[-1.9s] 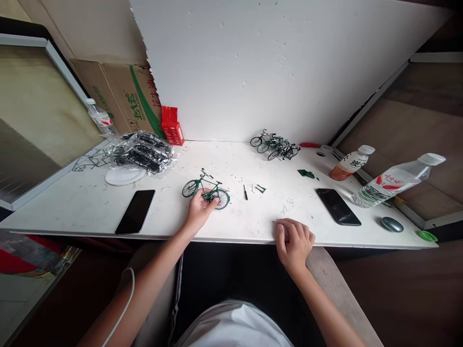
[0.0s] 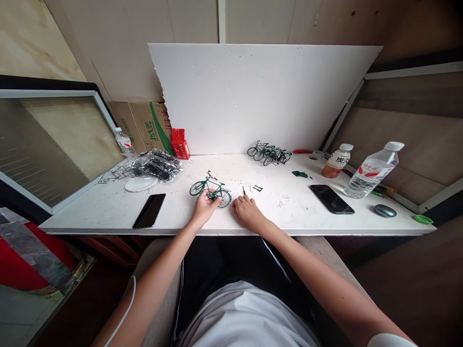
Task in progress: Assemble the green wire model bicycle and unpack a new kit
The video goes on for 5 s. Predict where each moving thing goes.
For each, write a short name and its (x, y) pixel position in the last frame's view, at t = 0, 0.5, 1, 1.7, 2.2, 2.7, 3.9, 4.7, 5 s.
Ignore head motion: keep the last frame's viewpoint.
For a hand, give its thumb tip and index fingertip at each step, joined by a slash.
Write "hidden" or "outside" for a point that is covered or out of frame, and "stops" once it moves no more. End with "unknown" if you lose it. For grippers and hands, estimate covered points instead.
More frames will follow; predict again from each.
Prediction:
right hand: (234, 207)/(233, 209) (237, 194)/(233, 197) (232, 197)/(231, 200) (230, 197)/(230, 200) (230, 198)/(231, 202) (229, 199)/(230, 205) (230, 199)/(230, 205) (230, 199)/(234, 207) (229, 199)/(231, 202)

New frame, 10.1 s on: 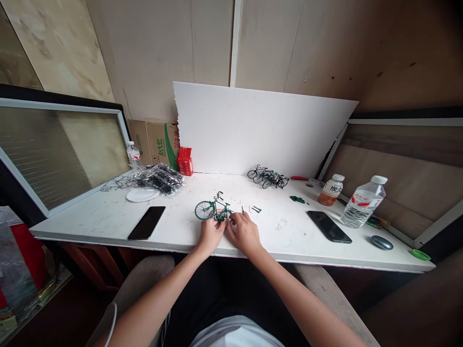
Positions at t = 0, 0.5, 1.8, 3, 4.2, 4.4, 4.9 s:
small green U-shaped bicycle part: (256, 209) (256, 209) hidden (256, 211) (233, 215) stops
left hand: (228, 219)/(224, 209) (228, 219)/(224, 209) (226, 215)/(218, 210) (225, 216)/(219, 210) (222, 210)/(216, 207) (221, 209)/(215, 207) (224, 212)/(219, 209)
right hand: (229, 221)/(230, 223) (230, 222)/(230, 224) (254, 212)/(253, 205) (258, 213)/(260, 216) (245, 217)/(233, 215) (242, 215)/(234, 214) (235, 218)/(231, 218)

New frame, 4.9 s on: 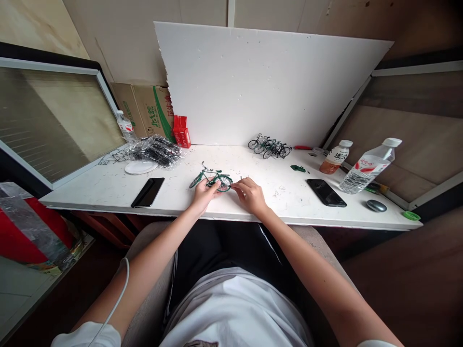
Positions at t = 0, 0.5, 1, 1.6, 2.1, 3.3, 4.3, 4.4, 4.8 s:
green wire model bicycle: (211, 179) (212, 178) (212, 179) (211, 179) (210, 179) (209, 179) (190, 179) stops
left hand: (222, 180)/(218, 178) (224, 182)/(217, 178) (225, 182)/(218, 180) (224, 182)/(216, 179) (223, 183)/(215, 179) (226, 187)/(218, 181) (205, 178)/(194, 178) stops

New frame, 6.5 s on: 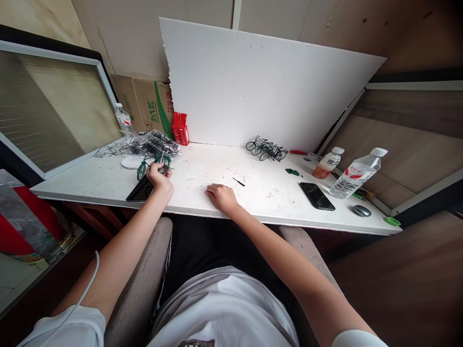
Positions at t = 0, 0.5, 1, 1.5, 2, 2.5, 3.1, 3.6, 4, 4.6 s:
green wire model bicycle: (154, 165) (158, 150) (159, 139) (172, 133) (185, 132) (189, 136) (191, 152) (200, 170) (204, 175) (206, 178)
left hand: (160, 163)/(155, 167) (170, 156)/(162, 149) (171, 151)/(162, 139) (181, 153)/(175, 137) (188, 153)/(183, 135) (193, 157)/(189, 139) (203, 163)/(195, 152) (216, 178)/(202, 171) (220, 187)/(207, 177) (222, 190)/(213, 179)
right hand: (207, 190)/(209, 196) (209, 190)/(210, 192) (209, 189)/(210, 189) (247, 170)/(242, 170) (260, 158)/(256, 161) (257, 162)/(253, 163) (248, 169)/(243, 170) (235, 175)/(227, 176) (232, 177)/(228, 180) (227, 181)/(226, 184)

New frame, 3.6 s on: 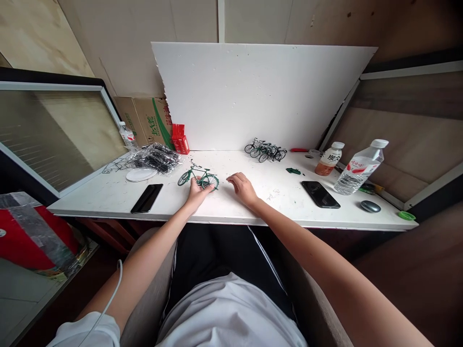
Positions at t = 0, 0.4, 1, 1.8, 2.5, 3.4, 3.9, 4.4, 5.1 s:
green wire model bicycle: (198, 177) (203, 183) stops
left hand: (214, 184)/(200, 179) (218, 193)/(206, 184) (221, 196)/(212, 186) (219, 192)/(210, 184) stops
right hand: (233, 180)/(226, 181) (228, 182)/(226, 185) (224, 187)/(224, 189) (223, 192)/(222, 189) (220, 193)/(224, 183) stops

